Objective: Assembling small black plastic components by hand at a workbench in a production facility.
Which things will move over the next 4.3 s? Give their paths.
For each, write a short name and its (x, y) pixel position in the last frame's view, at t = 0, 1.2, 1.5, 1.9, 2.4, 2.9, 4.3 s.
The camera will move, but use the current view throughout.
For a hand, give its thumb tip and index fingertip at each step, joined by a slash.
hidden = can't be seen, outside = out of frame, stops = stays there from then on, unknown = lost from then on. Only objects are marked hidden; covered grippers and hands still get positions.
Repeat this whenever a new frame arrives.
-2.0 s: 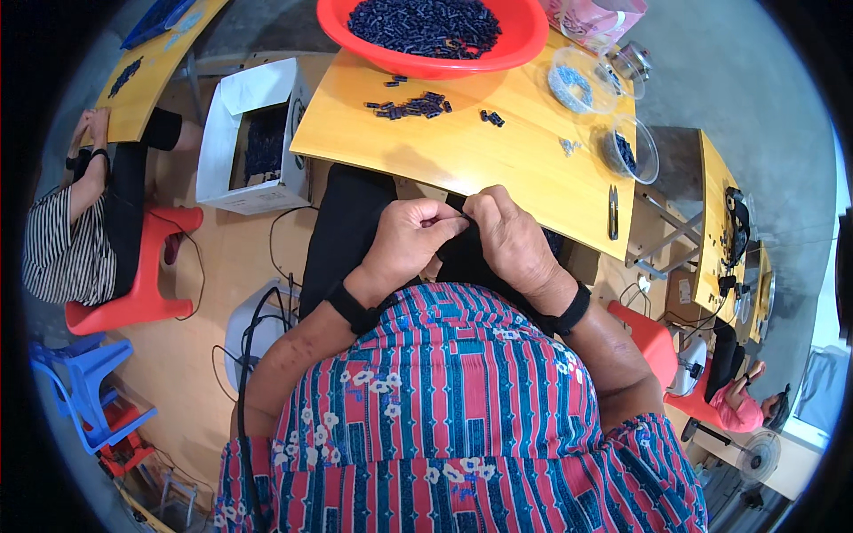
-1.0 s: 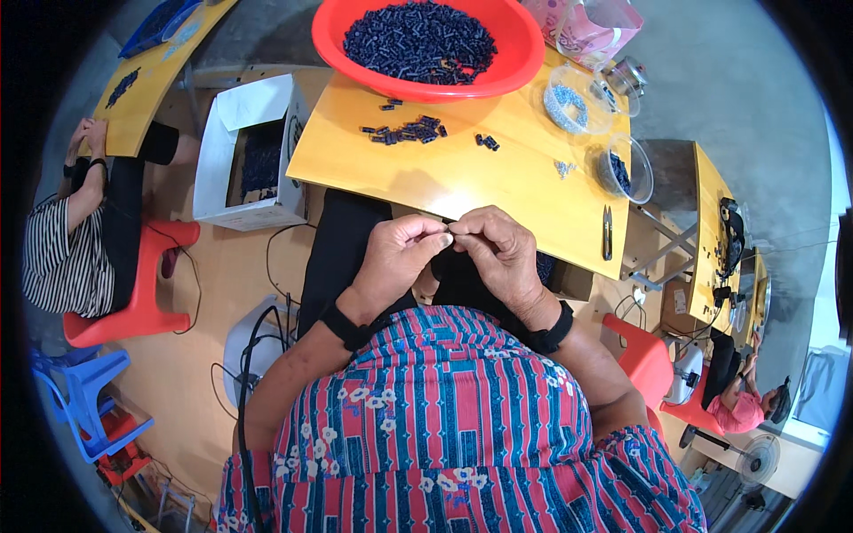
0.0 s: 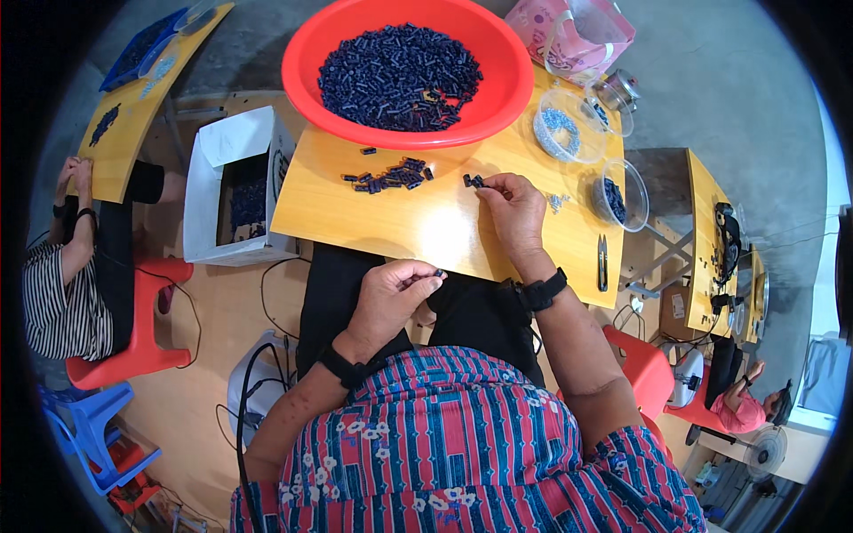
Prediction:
small dark blue plastic tube piece: (440, 273) (446, 300) stops
small dark blue plastic insert: (480, 184) (456, 298) (457, 297) (457, 296) (456, 296) (456, 296) (448, 299)
left hand: (435, 283)/(440, 280) (442, 311)/(443, 302) (443, 310)/(444, 303) (443, 311)/(443, 305) (441, 313)/(443, 306) (441, 314)/(443, 307) (440, 315)/(440, 313)
right hand: (487, 192)/(490, 187) (465, 297)/(456, 281) (462, 298)/(455, 283) (463, 298)/(456, 283) (463, 298)/(457, 286) (464, 295)/(458, 288) (452, 299)/(448, 290)

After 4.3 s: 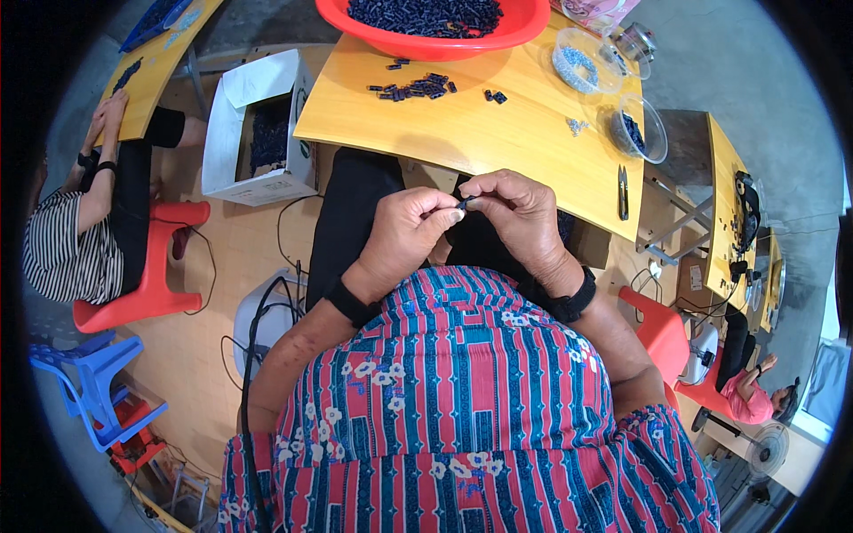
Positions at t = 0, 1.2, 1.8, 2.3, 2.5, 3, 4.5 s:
small dark blue plastic tube piece: (461, 205) (455, 194) (468, 176) (479, 160) (478, 160) hidden hidden
left hand: (458, 216)/(457, 216) (450, 205)/(455, 204) (465, 187)/(463, 181) (472, 165)/(467, 162) (472, 168)/(464, 163) (460, 203)/(466, 157) (471, 168)/(472, 155)
right hand: (470, 202)/(467, 191) (467, 198)/(460, 186) (481, 182)/(475, 172) (492, 157)/(486, 150) (496, 126)/(484, 109) (417, 163)/(414, 113) (467, 113)/(448, 101)

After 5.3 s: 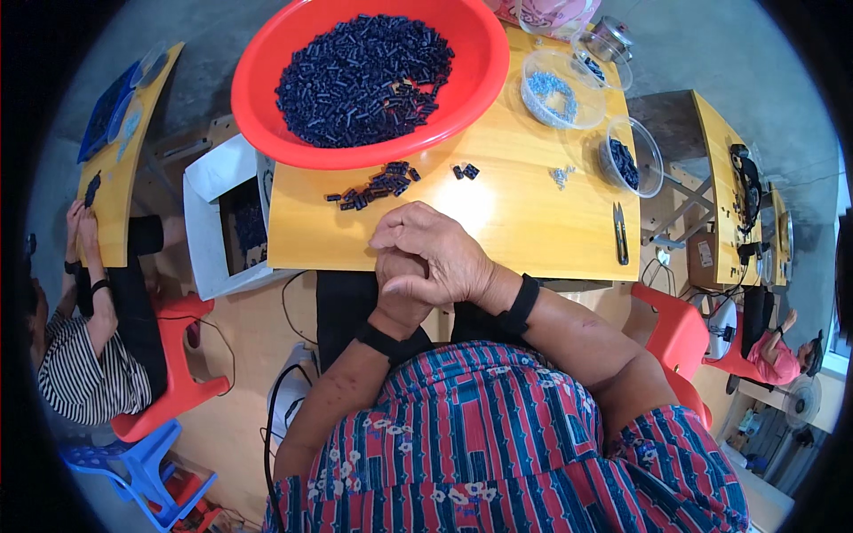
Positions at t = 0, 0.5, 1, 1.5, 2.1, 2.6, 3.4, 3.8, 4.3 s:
small dark blue plastic tube piece: hidden hidden (454, 263) (450, 298) (493, 293) hidden hidden hidden hidden
small cluster of dark blue plastic pieces: (467, 172) (467, 172) (467, 172) (467, 172) (467, 172) (467, 172) (466, 170) (405, 178) hidden
left hand: (452, 269)/(441, 242) (458, 272)/(446, 242) (445, 270)/(445, 265) (447, 310)/(451, 297) (465, 318)/(465, 295) (453, 312)/(456, 295) (398, 296)/(401, 281) (370, 251)/(353, 206) (375, 231)/(354, 187)
right hand: (387, 291)/(380, 244) (391, 295)/(386, 241) (476, 222)/(461, 206) (462, 304)/(453, 289) (504, 290)/(501, 282) (644, 152)/(646, 143) (472, 178)/(470, 148) (421, 190)/(407, 155) (449, 132)/(435, 118)

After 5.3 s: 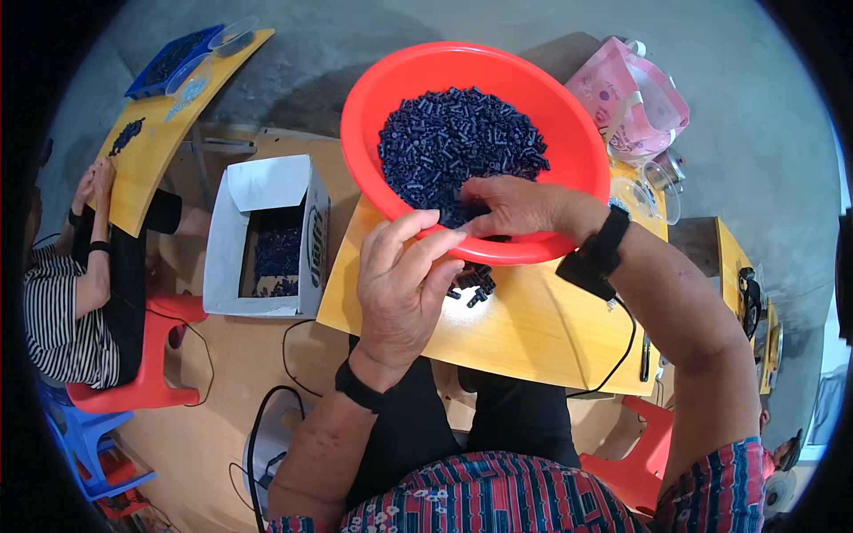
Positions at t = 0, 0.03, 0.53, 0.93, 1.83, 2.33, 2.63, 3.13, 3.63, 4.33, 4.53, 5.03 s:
handful of dark blue plastic pieces: hidden hidden (456, 213) (475, 213) (620, 216) (551, 276) (540, 288) (537, 297) (538, 299) stops
left hand: (455, 268)/(454, 235) (455, 266)/(454, 234) (454, 261)/(455, 234) (443, 270)/(445, 234) (490, 330)/(510, 291) (532, 327)/(532, 259) (526, 323)/(528, 261) (523, 318)/(526, 259) (530, 322)/(527, 263) (535, 326)/(530, 261) (530, 316)/(529, 253) (478, 305)/(480, 264)
right hand: (464, 233)/(471, 204) (454, 235)/(465, 211) (444, 230)/(438, 212) (458, 198)/(460, 203) (618, 184)/(596, 168) (533, 275)/(530, 271) (528, 286)/(535, 268) (525, 291)/(527, 278) (540, 289)/(551, 265) (554, 263)/(531, 244) (592, 279)/(568, 252) (583, 317)/(581, 288)

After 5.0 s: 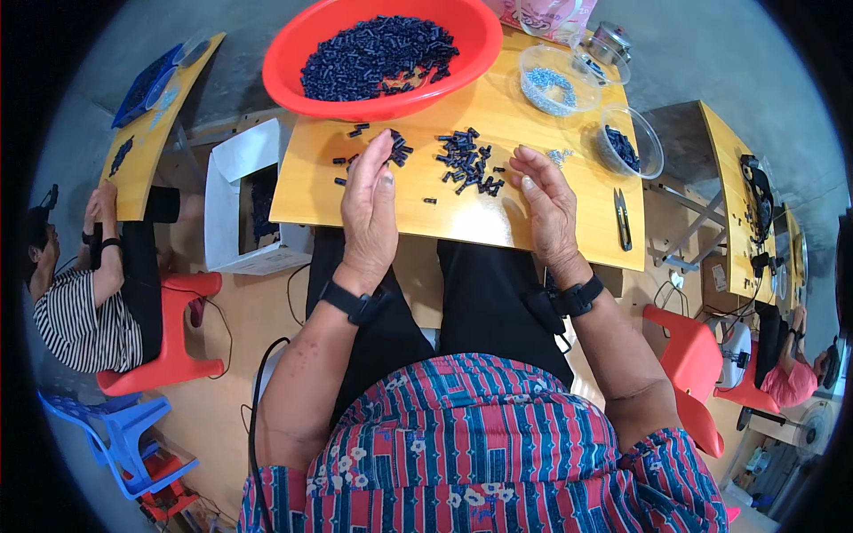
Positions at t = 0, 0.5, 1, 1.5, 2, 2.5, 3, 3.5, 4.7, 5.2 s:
small dark blue plastic tube piece: (340, 181) (340, 181) (340, 181) (338, 192) (342, 196) (398, 229) (418, 255) (447, 255) (479, 275) (479, 276)
left hand: (389, 170)/(386, 137) (405, 236)/(405, 230) (344, 202)/(337, 178) (338, 196)/(335, 186) (338, 203)/(340, 188) (399, 237)/(398, 226) (411, 257)/(416, 248) (429, 259)/(441, 247) (473, 279)/(477, 279) (475, 281)/(477, 282)
right hand: (525, 180)/(519, 152) (516, 189)/(511, 180) (532, 186)/(520, 197) (545, 181)/(531, 189) (536, 180)/(522, 188) (529, 179)/(518, 187) (521, 185)/(513, 191) (461, 259)/(459, 242) (560, 184)/(561, 177) (564, 174)/(563, 168)

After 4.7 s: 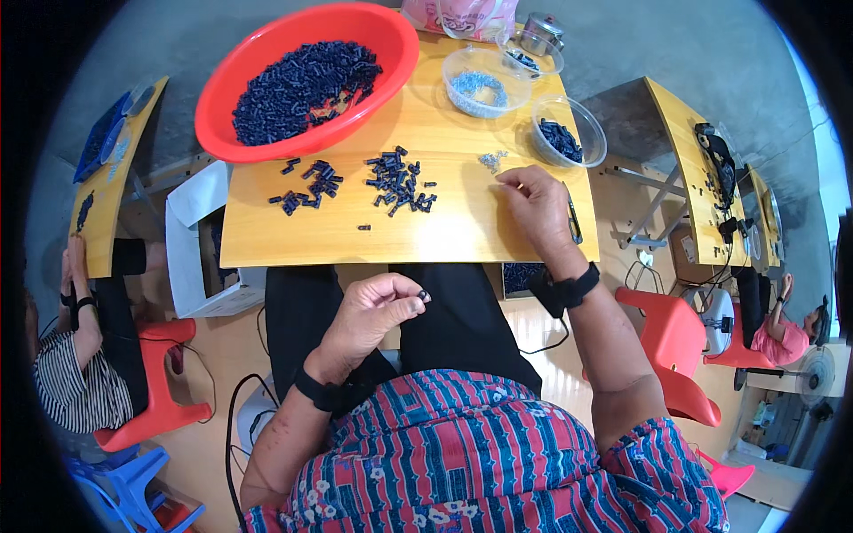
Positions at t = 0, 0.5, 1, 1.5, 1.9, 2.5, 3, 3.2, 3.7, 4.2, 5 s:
small dark blue plastic tube piece: (422, 296) (423, 296) (423, 301) (424, 305) (422, 304) (393, 302) (376, 327) (382, 330) (383, 325) (383, 326) (367, 303)
tiny pale blue translucent part: hidden hidden hidden (496, 185) (497, 181) (415, 260) (377, 322) (379, 322) (384, 323) hidden hidden
right hand: (502, 188)/(502, 181) (506, 176)/(504, 171) (508, 185)/(505, 182) (502, 189)/(505, 181) (505, 184)/(505, 180) (431, 262)/(421, 252) (392, 313)/(381, 314) (402, 317)/(383, 317) (397, 324)/(383, 321) (400, 325)/(383, 322) (386, 225)/(383, 221)

